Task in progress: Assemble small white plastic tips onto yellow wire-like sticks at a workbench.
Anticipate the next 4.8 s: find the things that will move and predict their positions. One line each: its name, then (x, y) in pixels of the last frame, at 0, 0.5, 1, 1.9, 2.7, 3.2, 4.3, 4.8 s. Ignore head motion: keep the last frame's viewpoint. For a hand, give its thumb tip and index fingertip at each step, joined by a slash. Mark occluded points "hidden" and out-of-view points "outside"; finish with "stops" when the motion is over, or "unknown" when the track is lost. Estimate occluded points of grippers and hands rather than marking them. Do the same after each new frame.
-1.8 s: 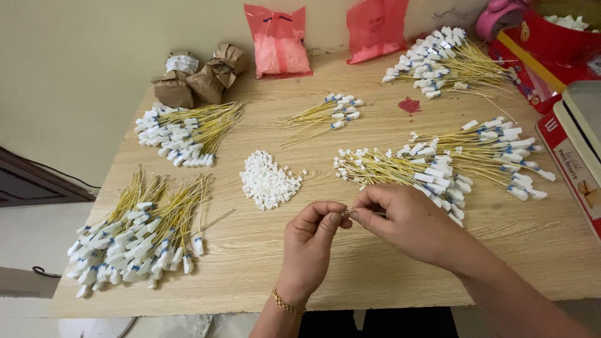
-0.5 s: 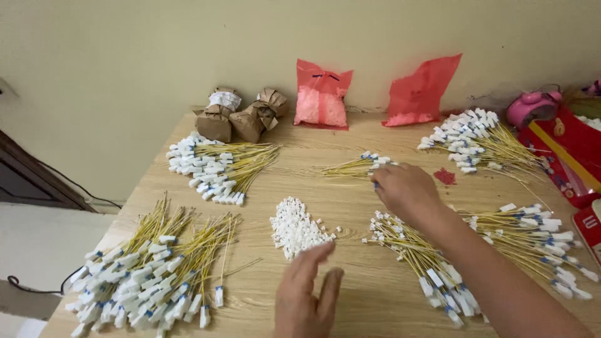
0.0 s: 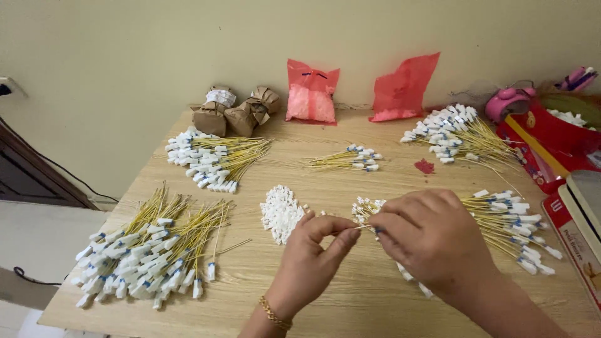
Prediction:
yellow wire with white and blue connector: (362, 227) (350, 236) (342, 235) (356, 231) (355, 231) (353, 242) (354, 244) hidden
small white plastic tip: hidden hidden hidden hidden (335, 221) (339, 241) (344, 242) hidden
left hand: (357, 237)/(360, 238) (334, 246)/(336, 244) (337, 247)/(339, 237) (329, 225)/(322, 214) (334, 229)/(329, 220) (332, 245)/(337, 235) (340, 246)/(343, 238) unknown
right hand: (381, 233)/(376, 216) (357, 248)/(352, 226) (352, 242)/(345, 240) (354, 240)/(353, 240) (363, 238)/(357, 242) (361, 248)/(361, 255) (355, 249)/(356, 255) (375, 177)/(380, 185)

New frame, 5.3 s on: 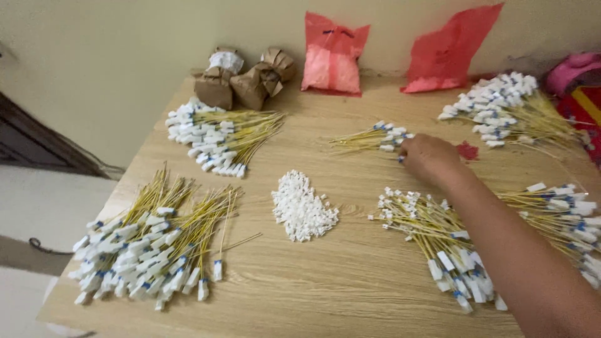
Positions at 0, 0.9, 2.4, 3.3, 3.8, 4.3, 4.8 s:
yellow wire with white and blue connector: (394, 158) (412, 258) (383, 256) (384, 244) (390, 240) (386, 252) (388, 257)
left hand: outside (379, 268)/(384, 267) (360, 252)/(370, 248) (335, 215)/(334, 207) (338, 210)/(339, 207) (368, 267)/(367, 259) (366, 269)/(366, 255)
right hand: (407, 161)/(405, 158) (479, 253)/(452, 243) (392, 265)/(390, 270) (391, 253)/(385, 253) (397, 248)/(392, 250) (394, 260)/(391, 268) (399, 266)/(398, 278)

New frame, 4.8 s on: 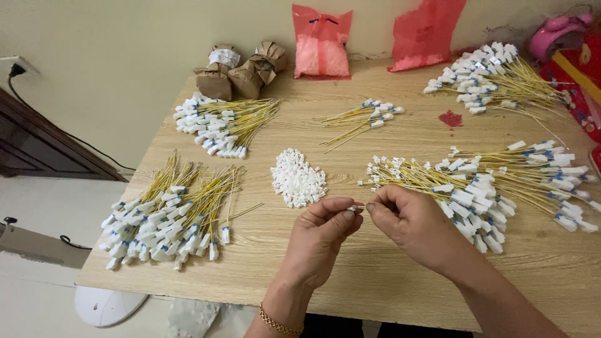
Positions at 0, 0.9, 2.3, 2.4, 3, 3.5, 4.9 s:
yellow wire with white and blue connector: hidden hidden (372, 200) (375, 202) (359, 207) (358, 208) (368, 192)
left hand: (348, 215)/(348, 205) (356, 219)/(357, 208) (368, 208)/(371, 214) (363, 211)/(365, 217) (350, 213)/(349, 213) (344, 214)/(348, 210) (332, 172)/(326, 166)
right hand: (377, 211)/(376, 222) (371, 216)/(372, 221) (393, 202)/(385, 188) (404, 203)/(396, 187) (367, 209)/(367, 207) (367, 210)/(366, 213) (374, 201)/(371, 203)

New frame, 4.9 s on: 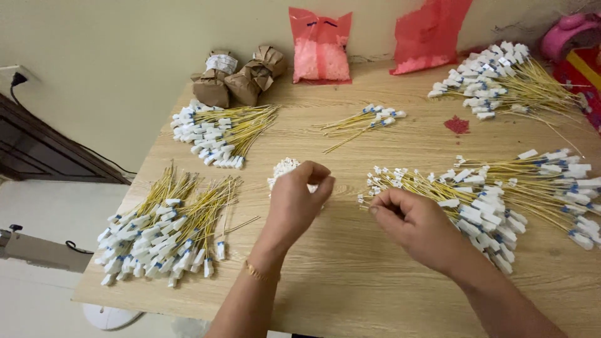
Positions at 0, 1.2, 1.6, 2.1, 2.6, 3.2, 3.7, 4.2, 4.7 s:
yellow wire with white and blue connector: (370, 207) (374, 232) (374, 233) (377, 232) (378, 230) (379, 232) (380, 232) hidden hidden
small white plastic tip: hidden (350, 225) (348, 224) (353, 228) (353, 230) (355, 228) (361, 229) hidden hidden
left hand: (332, 184)/(327, 177) (345, 233)/(346, 220) (343, 230)/(344, 219) (351, 234)/(353, 225) (352, 235)/(353, 227) (352, 236)/(353, 226) (358, 236)/(358, 227) (358, 245)/(358, 218) (351, 240)/(349, 220)
right hand: (376, 218)/(373, 219) (373, 241)/(373, 241) (371, 243)/(371, 243) (377, 240)/(377, 244) (378, 237)/(377, 241) (377, 238)/(374, 243) (374, 238)/(375, 244) (397, 146)/(400, 154) (397, 133)/(396, 133)

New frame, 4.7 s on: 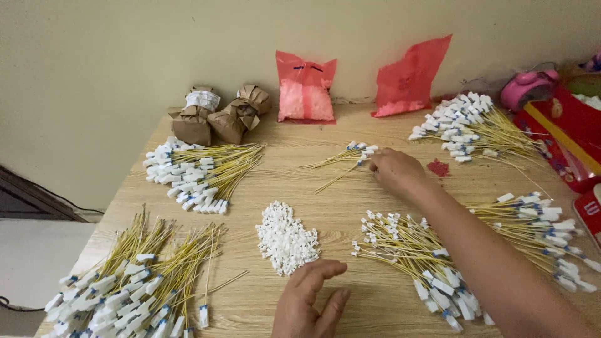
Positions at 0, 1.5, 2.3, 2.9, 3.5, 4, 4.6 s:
yellow wire with white and blue connector: hidden (378, 321) (350, 294) (349, 302) (359, 263) (362, 253) (363, 272)
left hand: (346, 296)/(343, 273) (391, 328)/(387, 323) (345, 304)/(348, 305) (338, 311)/(336, 307) (317, 242)/(318, 236) (307, 222)/(299, 221) (350, 282)/(352, 271)
right hand: (379, 172)/(377, 172) (406, 333)/(389, 316) (361, 301)/(355, 295) (361, 310)/(356, 312) (366, 273)/(362, 273) (366, 263)/(364, 266) (368, 282)/(365, 287)

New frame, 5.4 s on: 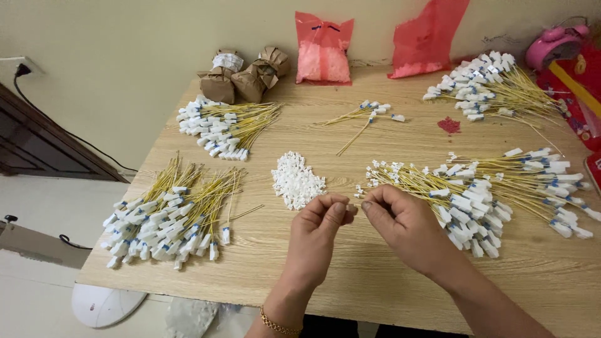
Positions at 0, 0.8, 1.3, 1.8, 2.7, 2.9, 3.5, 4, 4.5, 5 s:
yellow wire with white and blue connector: hidden hidden hidden hidden (375, 163) (368, 192) (361, 212) (349, 214) (344, 221) (360, 202)
left hand: (342, 206)/(348, 203) (346, 210)/(352, 206) (353, 211)/(360, 208) (348, 229)/(347, 207) (353, 187)/(342, 158) (370, 199)/(369, 194) (346, 218)/(344, 222) (337, 219)/(340, 214) (332, 223)/(332, 221) (321, 178)/(312, 182)
right hand: (368, 209)/(364, 214) (369, 215)/(369, 222) (367, 215)/(370, 218) (377, 141)/(378, 141) (392, 162)/(382, 136) (383, 200)/(370, 172) (362, 221)/(359, 207) (356, 218)/(353, 220) (351, 226)/(350, 224) (367, 208)/(365, 211)

